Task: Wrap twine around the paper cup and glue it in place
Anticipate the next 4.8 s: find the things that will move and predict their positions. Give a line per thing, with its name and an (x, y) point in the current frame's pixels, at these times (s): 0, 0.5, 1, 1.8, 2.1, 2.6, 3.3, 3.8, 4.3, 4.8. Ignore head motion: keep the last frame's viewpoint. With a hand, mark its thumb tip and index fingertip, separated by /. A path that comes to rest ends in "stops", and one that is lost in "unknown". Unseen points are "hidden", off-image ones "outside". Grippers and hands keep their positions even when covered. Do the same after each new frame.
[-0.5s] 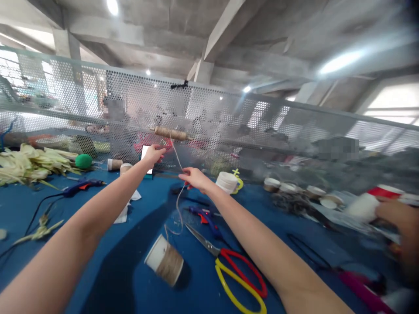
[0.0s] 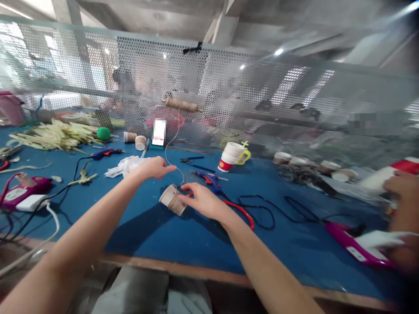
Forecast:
twine-wrapped paper cup: (173, 200) (175, 196) (180, 184) (174, 181) (174, 185) (175, 192) stops
blue hot glue gun: (211, 181) (211, 181) (211, 181) (212, 172) (207, 182) (203, 187) (202, 191) (204, 188) stops
left hand: (175, 169)/(166, 173) (174, 210)/(177, 200) (179, 196)/(183, 188) (173, 191)/(176, 182) (173, 194)/(176, 184) (172, 200)/(176, 192) stops
right hand: (178, 197)/(179, 190) (178, 206)/(177, 188) (214, 172)/(215, 174) (205, 181)/(204, 183) (201, 191)/(205, 198) (199, 197)/(206, 206) stops

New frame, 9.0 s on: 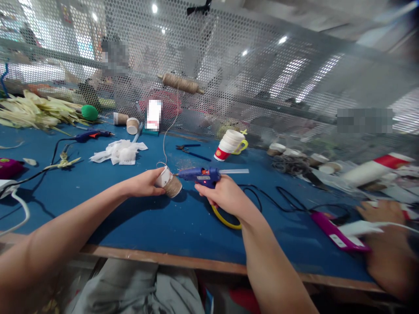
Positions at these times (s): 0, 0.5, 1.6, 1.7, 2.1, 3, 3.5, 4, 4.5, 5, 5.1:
twine-wrapped paper cup: (169, 182) (169, 182) (170, 183) (171, 184) (173, 186) (177, 188) (179, 185) (182, 185) stops
blue hot glue gun: (203, 176) (202, 175) (208, 162) (204, 163) (210, 170) stops
left hand: (165, 192)/(170, 181) (165, 192)/(171, 181) (165, 192)/(170, 182) (166, 192)/(170, 182) (167, 196)/(174, 184) (177, 197)/(177, 185) (177, 195)/(180, 179) stops
right hand: (196, 186)/(203, 197) (196, 185)/(203, 196) (204, 162)/(207, 168) (202, 163)/(208, 169) (174, 158)/(174, 173) (196, 161)/(196, 163) (198, 158)/(200, 161) (195, 160)/(196, 163) (191, 162)/(192, 167) (184, 166)/(186, 170) (183, 167)/(185, 171)

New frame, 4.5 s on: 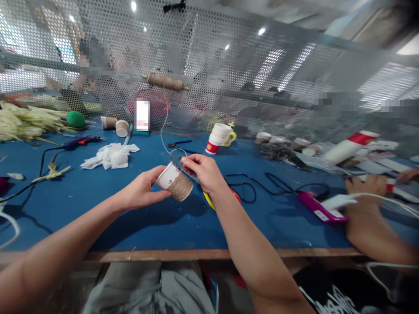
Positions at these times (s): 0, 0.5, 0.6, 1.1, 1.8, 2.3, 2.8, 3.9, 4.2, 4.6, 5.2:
twine-wrapped paper cup: (175, 181) (176, 181) (175, 181) (168, 169) (163, 172) (159, 176) (160, 178) stops
blue hot glue gun: (200, 164) (200, 164) (200, 164) (200, 164) (200, 164) (200, 164) (198, 157) (188, 174) stops
left hand: (171, 194)/(176, 175) (171, 193)/(175, 175) (171, 193)/(175, 175) (167, 180)/(167, 163) (163, 166)/(165, 165) (159, 163)/(159, 169) (159, 163)/(161, 171) (161, 170)/(165, 171) (161, 169)/(166, 170) (161, 168)/(167, 170) (161, 173)/(165, 174)
right hand: (181, 159)/(183, 163) (175, 163)/(178, 167) (174, 164)/(177, 168) (181, 158)/(172, 164) (171, 181)/(167, 163) (192, 152)/(191, 156) (197, 164)/(199, 162) (187, 182)/(194, 189) stops

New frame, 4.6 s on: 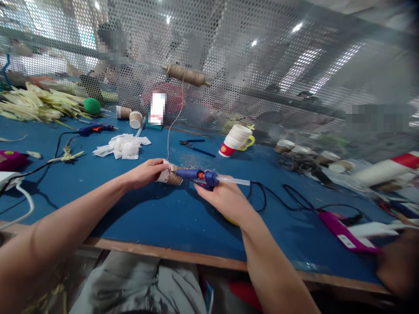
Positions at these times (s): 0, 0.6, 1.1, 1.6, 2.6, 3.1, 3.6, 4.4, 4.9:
blue hot glue gun: (200, 177) (203, 177) (204, 177) (207, 174) (203, 177) (203, 178) (206, 173) (220, 156) (212, 158)
left hand: (172, 165)/(177, 167) (171, 169)/(175, 171) (171, 170)/(177, 171) (171, 173)/(177, 174) (171, 170)/(175, 172) (170, 171)/(175, 171) (170, 173)/(174, 175) (171, 174)/(175, 176) (171, 176)/(176, 177)
right hand: (198, 184)/(200, 188) (200, 183)/(203, 188) (201, 185)/(204, 188) (202, 182)/(210, 190) (200, 185)/(207, 191) (200, 186)/(205, 191) (202, 182)/(209, 190) (210, 161)/(212, 164) (208, 158)/(213, 163)

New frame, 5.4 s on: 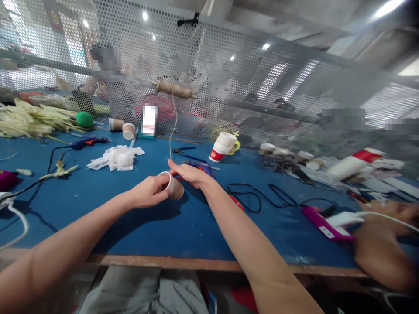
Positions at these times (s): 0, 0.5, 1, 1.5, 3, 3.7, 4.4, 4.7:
twine-wrapped paper cup: (173, 187) (177, 191) (176, 192) (180, 195) (173, 178) (173, 172) (168, 179) (165, 182)
left hand: (169, 191)/(169, 193) (172, 187)/(175, 189) (171, 185)/(174, 187) (176, 188)/(177, 192) (168, 170)/(173, 172) (168, 168)/(171, 168) (166, 167)/(171, 172) (166, 173)/(165, 176)
right hand: (168, 161)/(167, 178) (185, 158)/(184, 161) (191, 157)/(191, 161) (188, 158)/(188, 162) (188, 158)/(185, 163) (174, 177)/(179, 156) (175, 186)/(177, 172) (173, 188)/(176, 175)

